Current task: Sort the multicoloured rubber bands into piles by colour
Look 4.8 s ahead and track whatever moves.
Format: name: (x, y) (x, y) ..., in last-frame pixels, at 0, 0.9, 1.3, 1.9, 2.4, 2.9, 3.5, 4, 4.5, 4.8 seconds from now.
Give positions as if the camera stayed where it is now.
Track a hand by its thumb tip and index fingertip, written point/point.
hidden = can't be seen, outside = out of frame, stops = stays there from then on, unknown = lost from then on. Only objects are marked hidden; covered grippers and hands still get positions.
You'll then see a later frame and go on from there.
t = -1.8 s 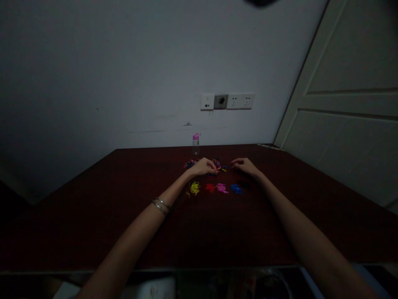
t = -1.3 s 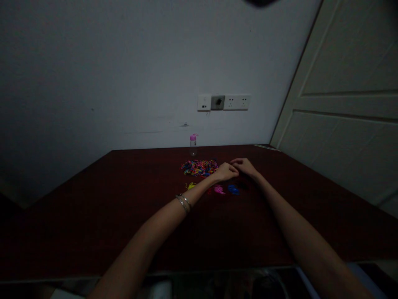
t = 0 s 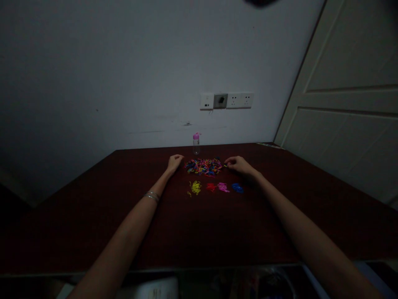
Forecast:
red rubber band: hidden hidden hidden (186, 166) (208, 183) hidden hidden hidden hidden hidden
blue rubber band: hidden hidden (226, 167) (226, 167) (226, 167) (226, 166) (237, 182) hidden hidden hidden
left hand: (183, 157)/(184, 158) (184, 163)/(184, 163) (182, 169)/(181, 168) (184, 165)/(185, 167) (207, 185)/(208, 183) (199, 163)/(199, 165) (191, 159)/(192, 160) (189, 166)/(190, 166) (189, 171)/(189, 171) (187, 169)/(188, 170)
right hand: (228, 167)/(224, 165) (209, 170)/(205, 168) (234, 161)/(231, 160) (240, 161)/(237, 160) (233, 167)/(230, 163) (230, 166)/(225, 164) (240, 181)/(231, 179) (229, 163)/(227, 163) (233, 164)/(230, 163) (233, 164)/(230, 163)

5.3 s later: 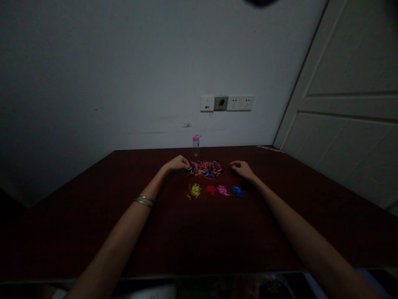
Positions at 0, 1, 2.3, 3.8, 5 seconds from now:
yellow rubber band: hidden (207, 167) (192, 185) hidden hidden
blue rubber band: hidden (209, 170) (237, 186) hidden hidden
left hand: (188, 169)/(189, 170) (209, 167)/(208, 169) (191, 189)/(191, 187) (196, 171)/(197, 173) (197, 163)/(195, 168)
right hand: (233, 167)/(229, 166) (211, 171)/(209, 172) (240, 187)/(238, 187) (240, 172)/(238, 172) (239, 171)/(236, 171)

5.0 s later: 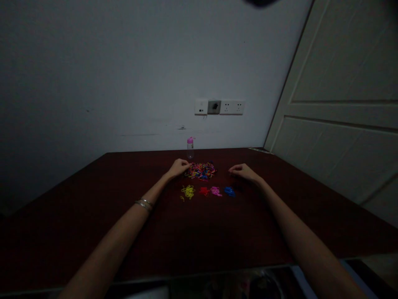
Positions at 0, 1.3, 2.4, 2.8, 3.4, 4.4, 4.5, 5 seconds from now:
black rubber band: hidden (216, 168) (227, 173) (236, 179) hidden hidden hidden hidden
left hand: (191, 165)/(190, 170) (172, 161)/(173, 168) (173, 162)/(173, 168) (173, 162)/(173, 168) (175, 167)/(176, 168) (179, 170)/(180, 169) stops
right hand: (231, 172)/(229, 173) (219, 170)/(216, 170) (228, 173)/(228, 174) (238, 179)/(237, 180) (235, 172)/(233, 172) stops

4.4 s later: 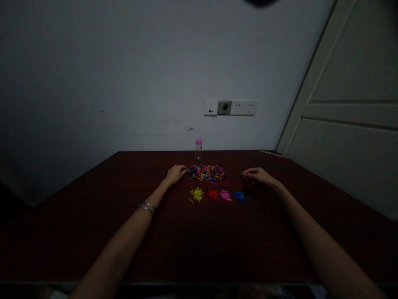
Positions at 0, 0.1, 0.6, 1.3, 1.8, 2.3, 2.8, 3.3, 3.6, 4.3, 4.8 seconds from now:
red rubber band: hidden hidden hidden (195, 173) (211, 186) hidden hidden hidden hidden hidden hidden
black rubber band: hidden hidden hidden hidden hidden hidden (225, 175) (227, 173) (230, 171) (245, 183) hidden
left hand: (187, 171)/(188, 170) (187, 170)/(188, 170) (187, 170)/(186, 170) (195, 173)/(196, 174) (209, 185)/(211, 187) (191, 165)/(190, 169) (190, 166)/(190, 171) (190, 167)/(190, 171) (190, 167)/(190, 171) (190, 167)/(190, 171) (199, 175)/(199, 176)
right hand: (244, 176)/(243, 176) (244, 175)/(243, 176) (245, 175)/(243, 176) (244, 175)/(242, 176) (244, 175)/(242, 176) (226, 178)/(222, 174) (226, 176)/(224, 175) (229, 174)/(227, 174) (232, 171)/(229, 171) (250, 182)/(245, 182) (235, 165)/(231, 165)

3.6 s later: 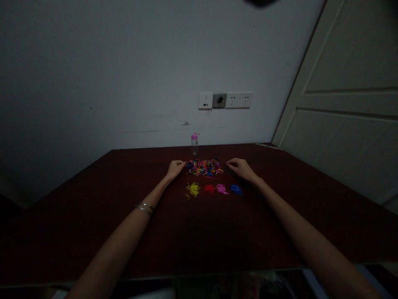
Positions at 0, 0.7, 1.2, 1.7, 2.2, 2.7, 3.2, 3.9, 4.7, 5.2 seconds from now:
black rubber band: (226, 164) (241, 176) hidden hidden hidden hidden hidden hidden hidden hidden
pink rubber band: hidden hidden hidden (198, 173) (217, 177) hidden hidden hidden hidden hidden
pink rubber band: hidden hidden hidden hidden hidden hidden (225, 170) (222, 181) hidden hidden
red rubber band: hidden hidden hidden hidden hidden hidden hidden hidden (192, 165) (206, 184)
left hand: (187, 162)/(186, 167) (186, 162)/(187, 167) (195, 170)/(195, 171) (196, 176)/(196, 176) (213, 178)/(214, 179) (213, 168)/(214, 169) (197, 158)/(197, 161) (194, 168)/(194, 169) (190, 166)/(192, 167) (203, 185)/(205, 187)
right hand: (228, 165)/(226, 165) (246, 175)/(241, 175) (231, 158)/(227, 159) (226, 163)/(222, 164) (229, 170)/(225, 171) (228, 173)/(225, 173) (229, 169)/(227, 170) (225, 180)/(221, 180) (225, 167)/(221, 169) (228, 172)/(224, 171)

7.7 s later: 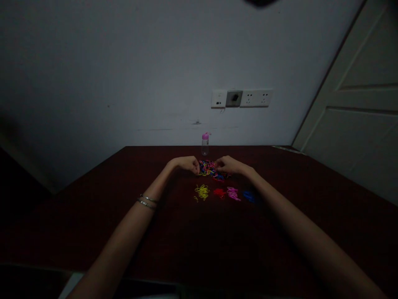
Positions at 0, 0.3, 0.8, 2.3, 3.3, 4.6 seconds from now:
yellow rubber band: (198, 174) (197, 185) hidden hidden hidden hidden
left hand: (195, 174)/(198, 175) (195, 185)/(198, 185) (194, 161)/(192, 166) (187, 159)/(187, 165) (212, 168)/(213, 168) (207, 166)/(205, 170)
right hand: (218, 169)/(216, 170) (214, 172)/(214, 172) (216, 171)/(216, 172) (215, 170)/(213, 170) (213, 163)/(211, 165) (217, 173)/(214, 174)

